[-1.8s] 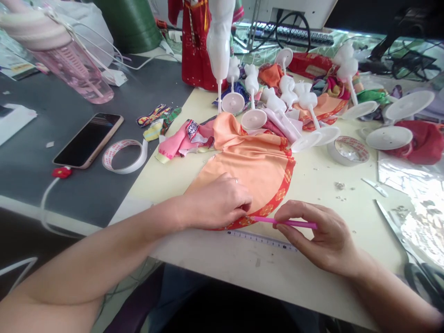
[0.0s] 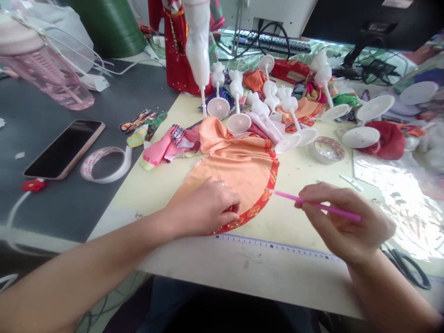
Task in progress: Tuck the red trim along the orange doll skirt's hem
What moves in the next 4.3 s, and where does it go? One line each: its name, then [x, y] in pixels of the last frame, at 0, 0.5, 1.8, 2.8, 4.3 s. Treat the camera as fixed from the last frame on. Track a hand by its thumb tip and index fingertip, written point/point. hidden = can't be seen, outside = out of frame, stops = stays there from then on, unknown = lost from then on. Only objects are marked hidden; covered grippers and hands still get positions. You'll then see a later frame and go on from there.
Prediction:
pink pen-shaped craft tool: [317, 205] [338, 169] [342, 169] [274, 206] [275, 206]
left hand: [237, 214]/[230, 218] [238, 213]/[232, 216] [241, 205]/[238, 213] [237, 202]/[236, 208] [250, 215]/[236, 212]
right hand: [304, 206]/[306, 201] [331, 170]/[332, 168] [330, 168]/[335, 168] [270, 207]/[270, 208] [271, 207]/[272, 209]

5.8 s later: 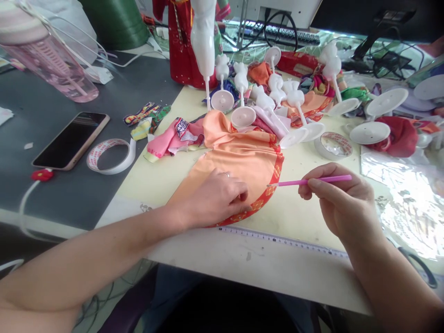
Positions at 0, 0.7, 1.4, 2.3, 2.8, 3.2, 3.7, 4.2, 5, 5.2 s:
pink pen-shaped craft tool: [311, 181] [390, 156] [363, 169] [356, 171] [343, 178] [338, 178] [341, 174] [335, 179] [284, 211] [280, 214]
left hand: [251, 204]/[236, 205] [247, 190]/[242, 192] [234, 193]/[234, 197] [223, 240]/[215, 235] [241, 194]/[236, 195] [239, 188]/[238, 187] [238, 188]/[237, 188] [240, 193]/[239, 193] [239, 203]/[240, 203] [239, 203]/[240, 203]
right hand: [307, 180]/[310, 182] [382, 154]/[389, 155] [353, 164]/[356, 174] [349, 169]/[350, 175] [339, 176]/[339, 184] [333, 176]/[336, 184] [335, 172]/[337, 179] [325, 174]/[327, 181] [277, 209]/[278, 215] [273, 213]/[274, 218]

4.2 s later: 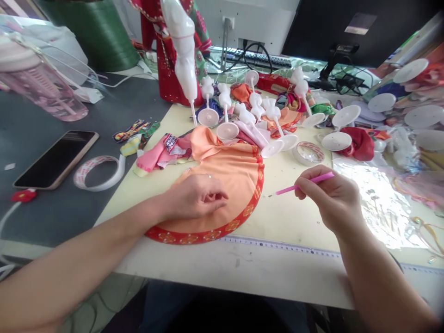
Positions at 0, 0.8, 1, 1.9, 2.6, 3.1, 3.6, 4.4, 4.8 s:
pink pen-shaped craft tool: [304, 184] [263, 216] [260, 219] [306, 189] [292, 189] [290, 190] [289, 191] [269, 222] [263, 224]
left hand: [225, 202]/[225, 202] [225, 211]/[227, 211] [225, 212]/[227, 211] [226, 219]/[223, 222] [227, 219]/[226, 220] [228, 219]/[227, 220] [227, 219]/[226, 220] [225, 219]/[225, 220] [226, 221]/[225, 224]
right hand: [296, 180]/[298, 186] [257, 214]/[259, 220] [255, 219]/[255, 222] [296, 185]/[298, 191] [287, 189]/[288, 193] [285, 188]/[287, 192] [283, 189]/[285, 193] [265, 223]/[262, 225] [261, 226]/[256, 227]

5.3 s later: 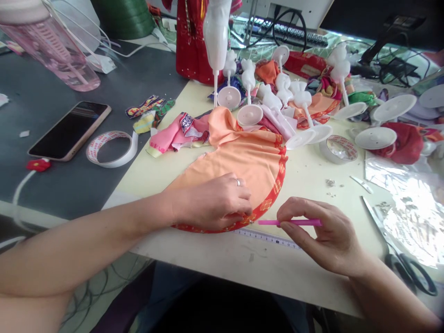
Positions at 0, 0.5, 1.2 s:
pink pen-shaped craft tool: [289, 222] [289, 223] [322, 218]
left hand: [243, 215]/[243, 219] [247, 221]/[249, 226] [256, 220]/[242, 217]
right hand: [284, 224]/[282, 227] [285, 224]/[283, 228] [310, 217]/[309, 220]

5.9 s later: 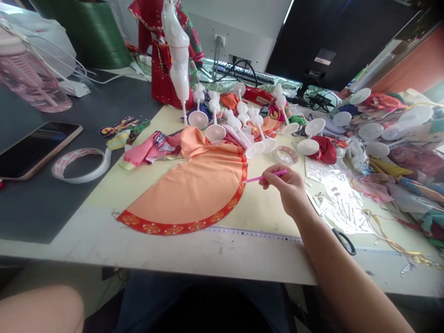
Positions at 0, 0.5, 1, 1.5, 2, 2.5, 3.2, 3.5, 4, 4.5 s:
pink pen-shaped craft tool: [266, 177] [254, 187] [242, 197] [240, 199] [239, 199] [240, 198] [242, 205] stops
right hand: [264, 173]/[265, 177] [251, 183]/[251, 188] [240, 192]/[242, 198] [238, 195]/[242, 200] [236, 196]/[239, 200] [238, 195]/[240, 199] [239, 208]/[239, 208] [240, 210]/[238, 211] stops

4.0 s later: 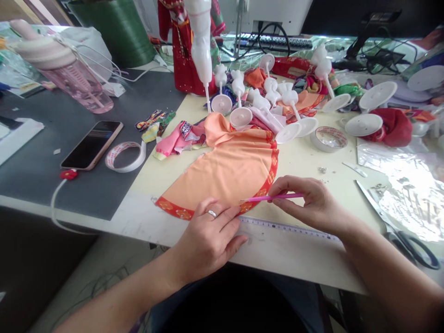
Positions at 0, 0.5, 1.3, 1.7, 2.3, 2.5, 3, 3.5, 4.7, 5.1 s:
pink pen-shaped craft tool: [275, 197] [273, 197] [276, 198] [276, 198] [334, 155] [351, 138] [373, 139] [345, 154] [323, 163] [289, 186]
left hand: [244, 236]/[241, 224] [245, 235]/[242, 224] [246, 237]/[242, 224] [251, 244]/[250, 214] [252, 244]/[249, 215] [252, 244]/[250, 216] [250, 242]/[248, 216] [248, 242]/[248, 215] [245, 239]/[243, 226] [242, 239]/[241, 227]
right hand: [275, 199]/[271, 200] [276, 201]/[270, 201] [279, 200]/[272, 201] [279, 201]/[273, 202] [329, 158]/[335, 155] [360, 142]/[368, 140] [366, 139]/[373, 137] [344, 157]/[342, 153] [317, 164]/[319, 163] [284, 185]/[287, 189]

